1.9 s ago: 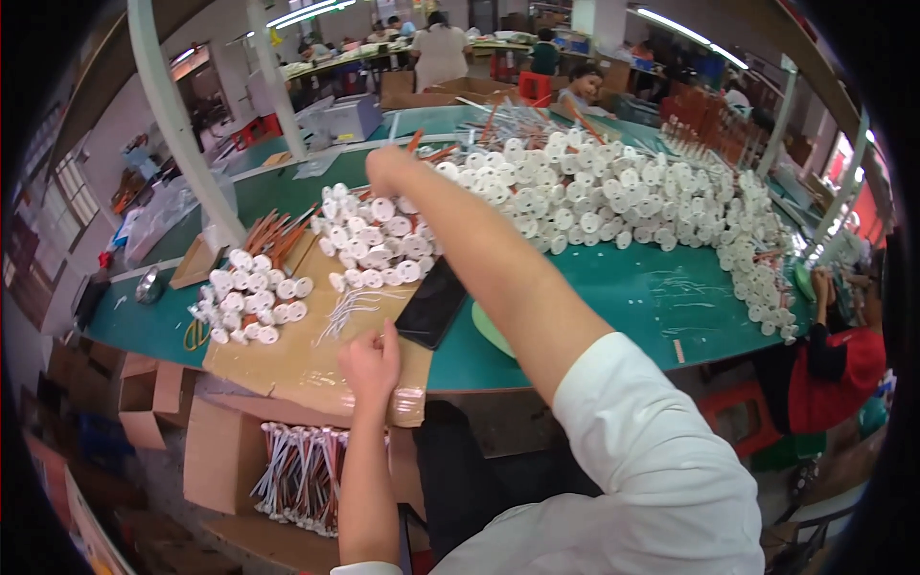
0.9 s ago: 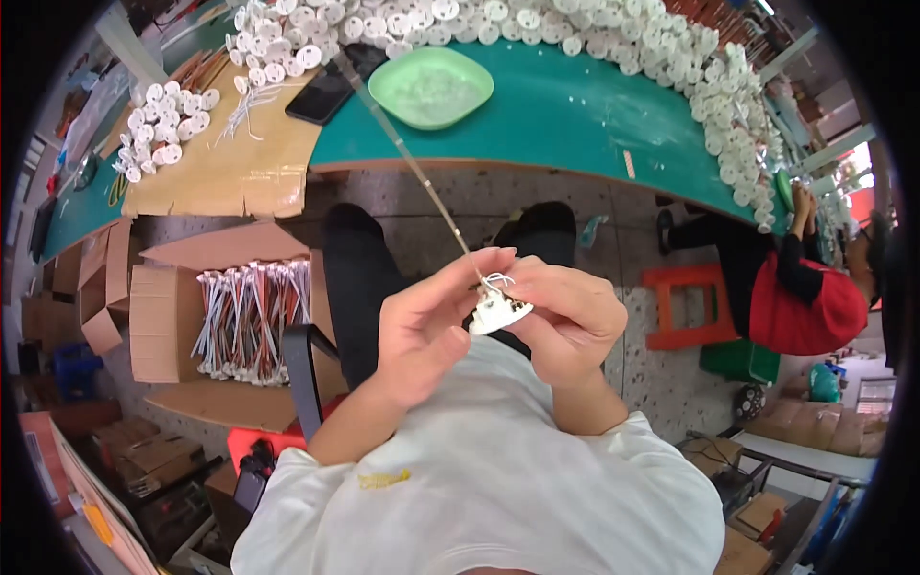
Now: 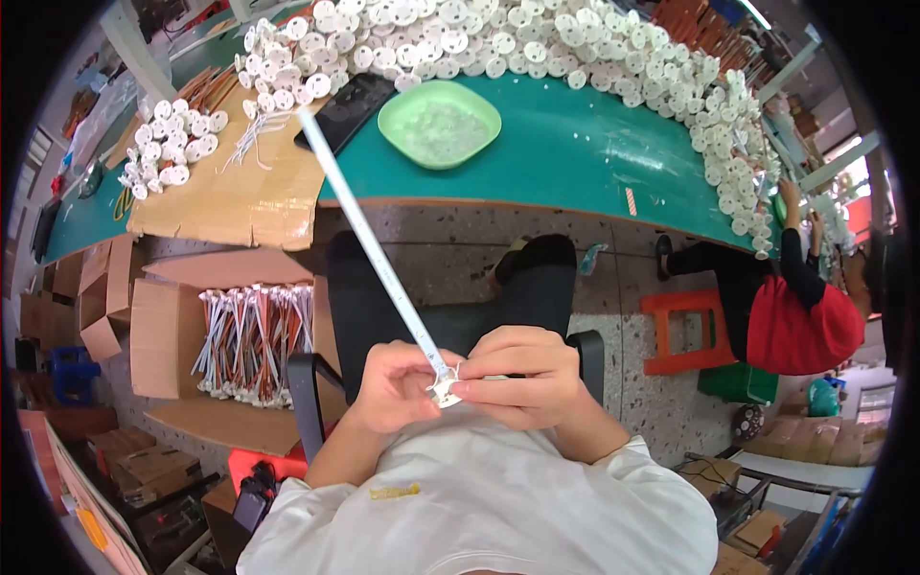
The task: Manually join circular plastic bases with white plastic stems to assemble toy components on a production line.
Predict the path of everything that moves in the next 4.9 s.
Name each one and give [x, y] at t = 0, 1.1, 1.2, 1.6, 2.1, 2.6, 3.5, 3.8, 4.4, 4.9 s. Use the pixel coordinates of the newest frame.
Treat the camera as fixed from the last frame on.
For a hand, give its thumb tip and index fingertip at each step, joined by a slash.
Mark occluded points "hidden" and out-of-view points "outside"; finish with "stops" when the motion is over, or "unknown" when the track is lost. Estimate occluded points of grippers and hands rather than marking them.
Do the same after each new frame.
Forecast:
LED strip with round white base: [391, 282] [308, 320] [311, 320] [325, 332] [303, 306] [346, 318] [417, 335] [422, 341] [416, 350] [403, 341]
small clear plastic pin: hidden [438, 125] [438, 125] [467, 109] hidden hidden [489, 356] [492, 356] [491, 363] [479, 361]
left hand: [433, 415]/[452, 362] [388, 344]/[376, 298] [391, 344]/[378, 298] [424, 368]/[411, 316] [353, 312]/[341, 247] [384, 321]/[380, 258] [461, 382]/[451, 309] [464, 388]/[454, 316] [469, 400]/[460, 331] [462, 379]/[455, 319]
right hand: [466, 388]/[466, 382] [456, 129]/[448, 122] [456, 129]/[445, 120] [471, 114]/[466, 109] [413, 369]/[402, 359] [437, 387]/[432, 372] [502, 353]/[515, 349] [502, 355]/[516, 352] [495, 365]/[508, 362] [490, 364]/[500, 358]

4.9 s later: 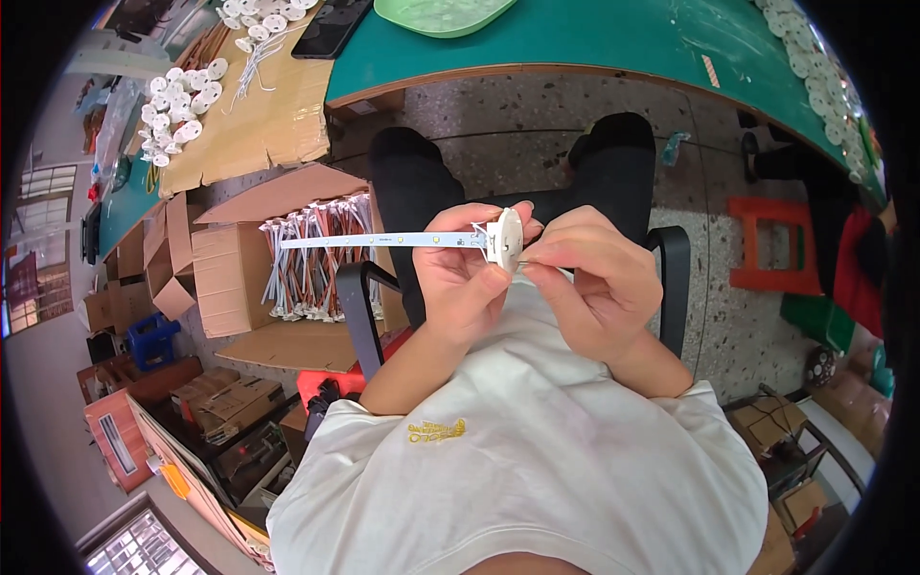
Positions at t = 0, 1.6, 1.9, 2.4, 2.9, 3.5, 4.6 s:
LED strip with round white base: hidden outside [268, 54] [425, 238] [379, 263] [352, 224] [342, 210]
left hand: [496, 284]/[487, 206] [206, 99]/[207, 92] [326, 136]/[358, 82] [490, 314]/[489, 227] [490, 301]/[463, 235] [426, 242]/[417, 201] [423, 238]/[409, 201]
right hand: [534, 264]/[544, 256] outside [377, 112]/[347, 75] [523, 261]/[502, 237] [512, 262]/[506, 243] [536, 176]/[530, 166] [506, 118]/[507, 114]

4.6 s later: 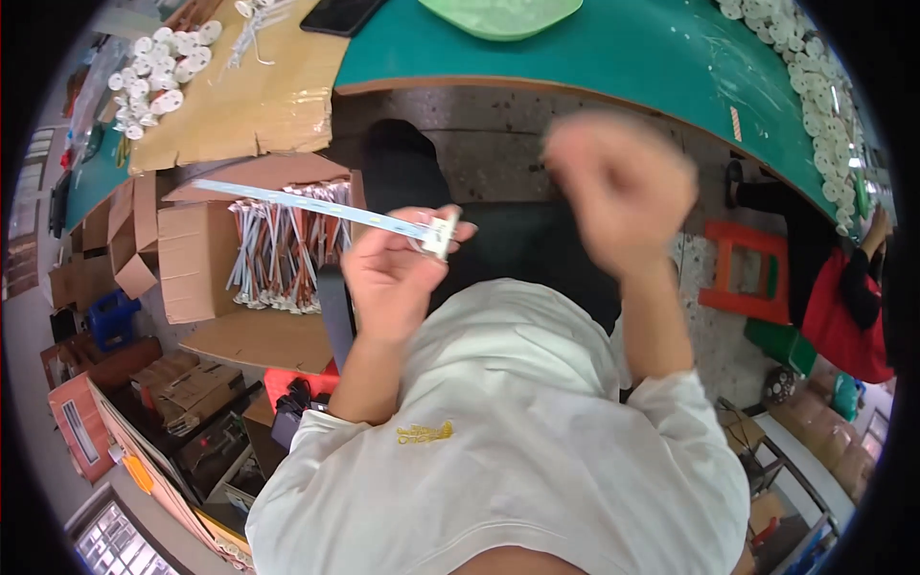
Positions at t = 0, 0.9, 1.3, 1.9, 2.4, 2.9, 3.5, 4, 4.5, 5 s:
LED strip with round white base: [352, 214] [331, 194] [322, 218] [391, 264] [412, 263] [397, 268] [161, 32] [126, 51] hidden hidden
small clear plastic pin: hidden hidden [506, 216] [529, 281] [506, 307] [508, 294] hidden hidden hidden hidden
left hand: [442, 258]/[430, 213] [433, 245]/[418, 194] [420, 250]/[398, 189] [517, 304]/[489, 239] [481, 326]/[467, 238] [492, 313]/[465, 239] [182, 40]/[175, 44] [134, 53]/[129, 59] [293, 158]/[278, 144] [313, 165]/[341, 118]
right hand: [563, 148]/[564, 145] outside [518, 189]/[512, 182] [547, 300]/[550, 295] [525, 312]/[531, 302] [529, 294]/[531, 291] [583, 178]/[583, 168] outside outside unknown

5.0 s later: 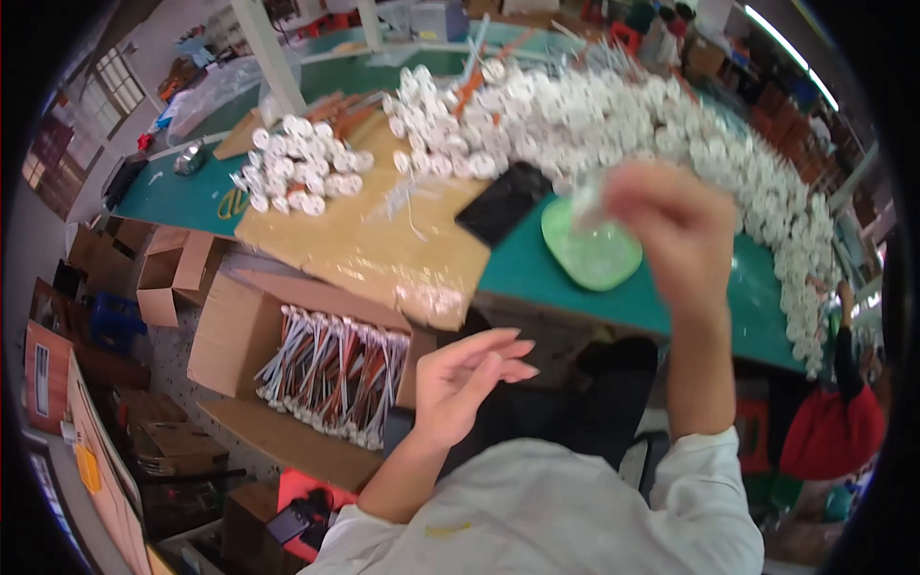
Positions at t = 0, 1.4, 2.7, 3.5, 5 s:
LED strip with round white base: [586, 194] [457, 357] [501, 380] [539, 435] [274, 98]
small clear plastic pin: hidden hidden [563, 414] [585, 459] hidden
left hand: [495, 359]/[511, 331] [533, 448]/[539, 403] [540, 415]/[543, 378] [574, 469]/[576, 434] [282, 121]/[261, 124]
right hand: [615, 213]/[608, 192] [590, 360]/[598, 356] [573, 410]/[568, 405] [593, 458]/[599, 456] [603, 391]/[605, 391]

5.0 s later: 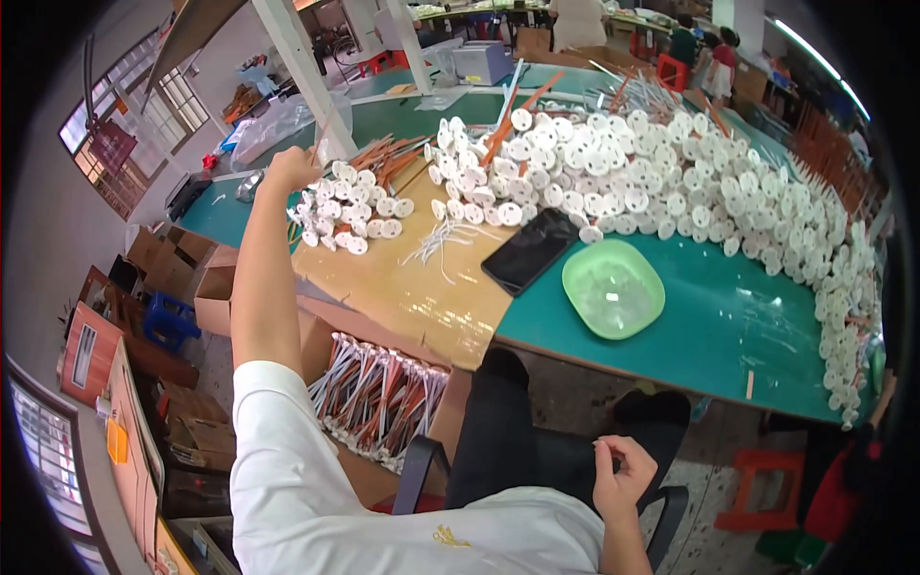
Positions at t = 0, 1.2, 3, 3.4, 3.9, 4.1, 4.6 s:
LED strip with round white base: hidden [518, 304] [441, 424] [431, 400] [441, 406] [445, 414] [505, 466]
left hand: [322, 173]/[304, 174] [490, 421]/[495, 382] [508, 505]/[521, 462] [487, 465]/[496, 426] [494, 469]/[505, 434] [501, 476]/[513, 440] [469, 477]/[528, 442]
right hand: [605, 441]/[606, 441] [552, 396]/[545, 379] [569, 442]/[568, 437] [609, 309]/[608, 296] [614, 302]/[613, 290] [628, 305]/[630, 298] [527, 523]/[524, 520]

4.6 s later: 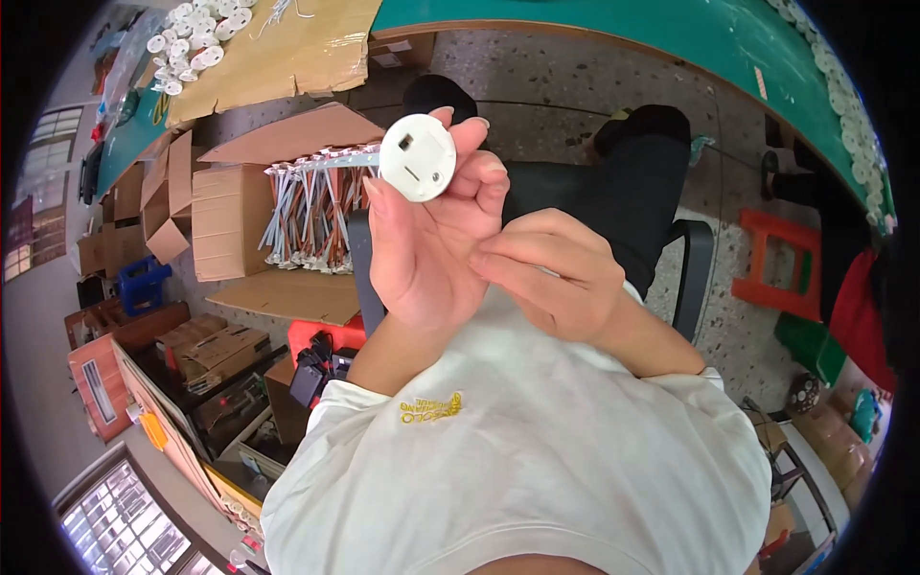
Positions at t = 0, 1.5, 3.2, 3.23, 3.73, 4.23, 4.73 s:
LED strip with round white base: [402, 158] [439, 227] [238, 68] [221, 54] [154, 22] hidden hidden
left hand: [344, 196]/[429, 109] [514, 260]/[493, 157] [377, 100]/[368, 76] [345, 85]/[336, 70] [158, 25]/[151, 36] outside outside
right hand: [498, 268]/[486, 259] [567, 231]/[570, 228] [526, 110]/[517, 92] [536, 98]/[526, 78] [626, 49]/[615, 56] [722, 19]/[704, 17] outside/[657, 4]

